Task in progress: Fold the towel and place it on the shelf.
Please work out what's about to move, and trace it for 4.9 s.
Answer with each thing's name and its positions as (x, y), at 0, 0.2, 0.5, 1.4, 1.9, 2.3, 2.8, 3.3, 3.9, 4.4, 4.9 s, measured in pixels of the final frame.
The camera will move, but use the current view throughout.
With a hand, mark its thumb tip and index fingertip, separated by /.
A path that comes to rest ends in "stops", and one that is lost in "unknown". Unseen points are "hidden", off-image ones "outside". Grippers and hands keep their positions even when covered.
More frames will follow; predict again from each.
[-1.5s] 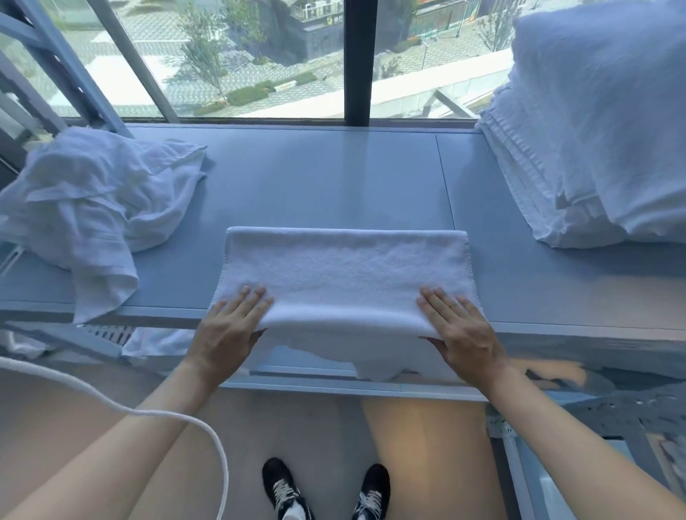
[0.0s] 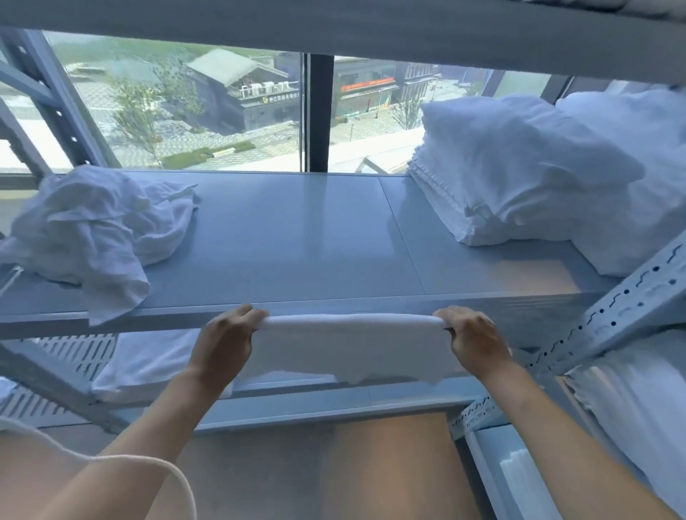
white hand towel: (348, 345) (345, 321) (332, 291) (323, 250) (326, 269) (326, 266) (329, 232) (325, 264) (323, 264) (327, 265) (329, 274)
left hand: (239, 331)/(259, 322) (230, 310)/(256, 296) (228, 272)/(251, 259) (317, 282)/(315, 263) (296, 320)/(313, 284) (243, 305)/(263, 283) (244, 191)/(257, 176) (249, 300)/(265, 281) (253, 304)/(266, 294) (289, 271)/(292, 259) (285, 262)/(280, 242)
right hand: (458, 331)/(438, 323) (444, 295)/(429, 291) (424, 260)/(411, 256) (341, 275)/(340, 258) (364, 308)/(346, 277) (420, 293)/(396, 273) (414, 192)/(401, 180) (424, 288)/(400, 272) (429, 291)/(403, 268) (389, 273)/(371, 255) (364, 246)/(368, 229)

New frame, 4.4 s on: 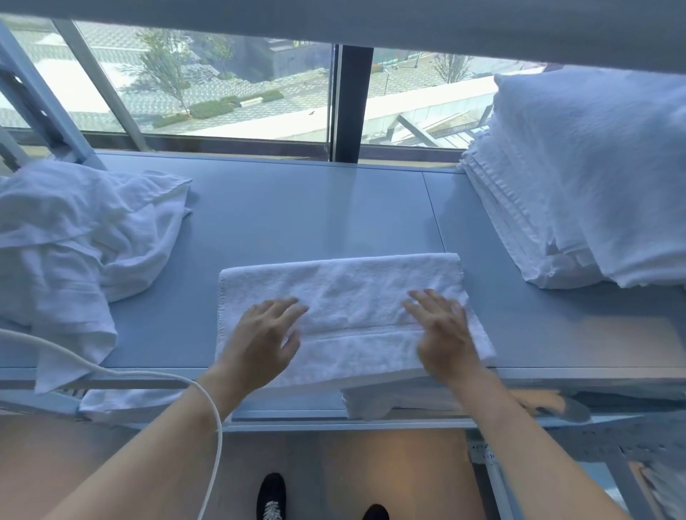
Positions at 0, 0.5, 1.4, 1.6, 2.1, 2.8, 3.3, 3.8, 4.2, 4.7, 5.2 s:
white hand towel: (348, 322) (351, 324) (347, 322) (348, 333) (362, 343) (365, 350) (304, 440) outside outside (384, 414) (342, 316)
left hand: (296, 331)/(302, 310) (293, 311)/(289, 277) (312, 326)/(306, 291) (331, 330)/(332, 294) (345, 391)/(345, 347) (332, 403)/(349, 356) (238, 516)/(263, 484) outside outside/(331, 495) (329, 385)/(340, 360) (286, 301)/(295, 270)
right hand: (434, 339)/(410, 306) (400, 285)/(407, 259) (348, 320)/(352, 283) (352, 335)/(346, 296) (376, 390)/(368, 326) (389, 391)/(372, 338) (382, 460)/(354, 447) outside (448, 507)/(416, 482) (455, 366)/(427, 353) (385, 263)/(367, 232)

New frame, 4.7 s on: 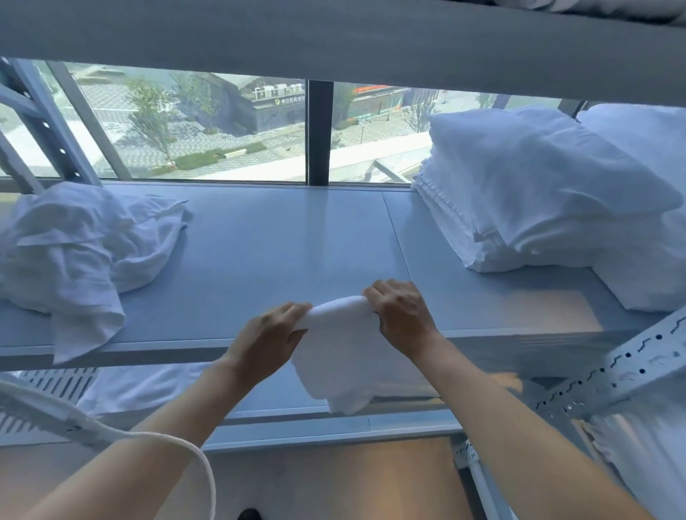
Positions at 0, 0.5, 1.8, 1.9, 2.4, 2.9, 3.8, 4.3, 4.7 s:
white hand towel: (345, 352) (324, 298) (329, 285) (328, 288) (332, 290) (338, 296) (424, 287) (440, 283) (438, 279)
left hand: (301, 329)/(309, 310) (267, 278)/(274, 253) (283, 299)/(302, 296) (279, 310)/(301, 304) (301, 283)/(308, 273) (316, 295)/(317, 268) (419, 289)/(414, 265) (359, 272)/(354, 250) (222, 260)/(215, 237)
right hand: (398, 313)/(377, 306) (345, 246)/(330, 224) (367, 305)/(348, 289) (368, 307)/(347, 295) (344, 295)/(336, 288) (343, 276)/(355, 252) (439, 269)/(443, 246) (389, 259)/(391, 237) (263, 254)/(268, 230)

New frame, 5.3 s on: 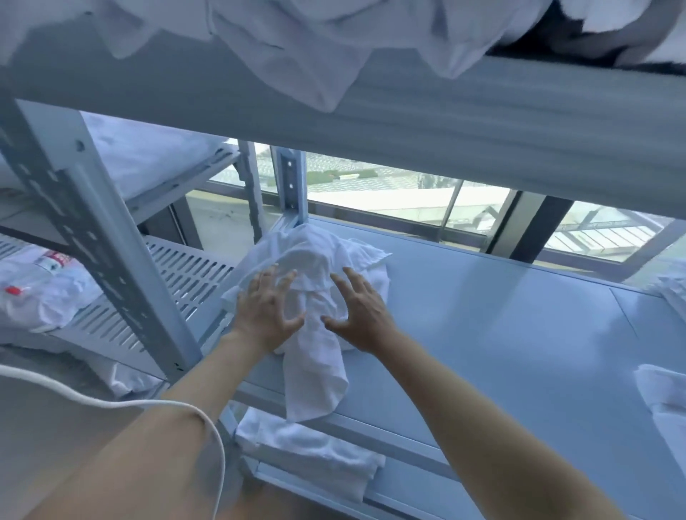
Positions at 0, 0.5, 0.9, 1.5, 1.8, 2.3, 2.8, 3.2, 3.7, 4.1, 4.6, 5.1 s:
white hand towel: (309, 306) (299, 309) (307, 299) (466, 339) (513, 387) (496, 387) (530, 409) (540, 413) (531, 391) (501, 408) (496, 444) (523, 415)
left hand: (305, 314)/(292, 272) (287, 305)/(274, 267) (290, 296)/(285, 258) (444, 333)/(461, 301) (511, 410)/(512, 387) (492, 411)/(477, 399) (496, 394)/(499, 354) (505, 379)/(507, 369) (520, 376)/(512, 339) (482, 371)/(477, 343) (478, 408)/(473, 373) (503, 351)/(511, 323)
right hand: (322, 318)/(335, 273) (284, 303)/(289, 250) (308, 275)/(305, 258) (479, 316)/(481, 289) (549, 423)/(523, 370) (542, 399)/(532, 381) (612, 373)/(588, 364) (617, 369)/(607, 365) (564, 343)/(563, 325) (538, 417)/(530, 389) (542, 417)/(539, 398) (639, 374)/(632, 365)

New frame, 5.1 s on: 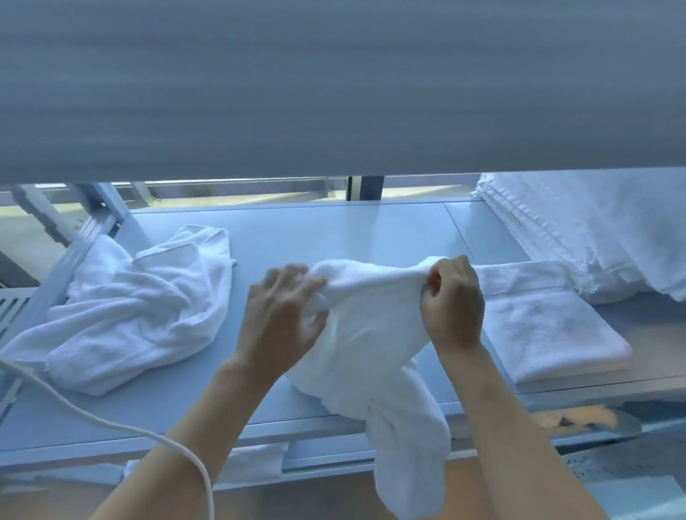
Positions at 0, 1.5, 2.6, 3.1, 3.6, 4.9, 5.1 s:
white hand towel: (370, 354) (368, 374) (366, 379) (363, 403) (359, 395) (327, 405) (325, 408)
left hand: (319, 311)/(321, 280) (335, 364)/(328, 344) (289, 353)/(291, 331) (316, 389)/(305, 353) (326, 368)/(310, 338) (284, 390)/(272, 358) (283, 390)/(271, 358)
right hand: (441, 288)/(433, 282) (421, 372)/(414, 331) (422, 327)/(411, 295) (416, 374)/(412, 345) (433, 342)/(417, 326) (401, 377)/(406, 357) (414, 378)/(405, 365)

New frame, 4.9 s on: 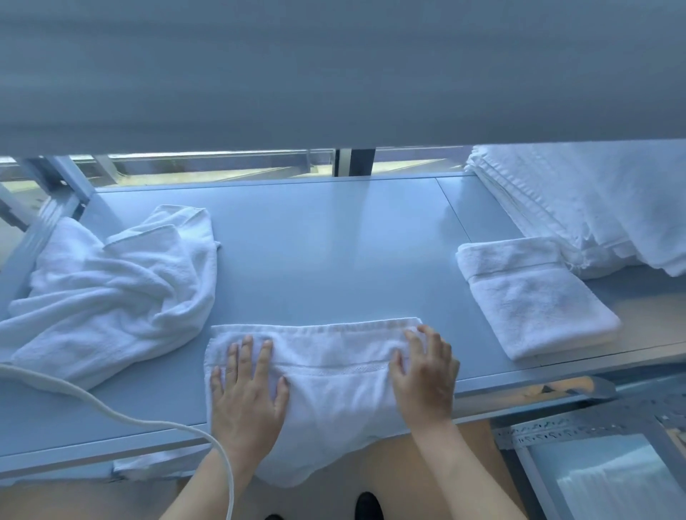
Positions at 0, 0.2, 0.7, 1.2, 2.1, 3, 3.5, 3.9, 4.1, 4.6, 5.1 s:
white hand towel: (327, 391) (325, 394) (328, 394) (336, 393) (336, 399) (352, 387) (351, 407) (366, 374) (361, 373) (358, 395) (356, 354)
left hand: (282, 379)/(266, 345) (281, 380)/(266, 346) (282, 379)/(266, 344) (316, 367)/(300, 333) (348, 394)/(351, 355) (340, 386)/(344, 348) (334, 420)/(329, 379) (333, 339)/(329, 307) (299, 368)/(276, 333) (307, 426)/(274, 397) (298, 308)/(277, 282)
right hand: (400, 359)/(405, 339) (413, 360)/(404, 347) (414, 358)/(422, 335) (391, 358)/(379, 346) (418, 394)/(402, 355) (416, 342)/(414, 314) (412, 387)/(425, 350) (404, 309)/(412, 282) (404, 311)/(410, 285) (414, 360)/(415, 325) (398, 278)/(400, 256)

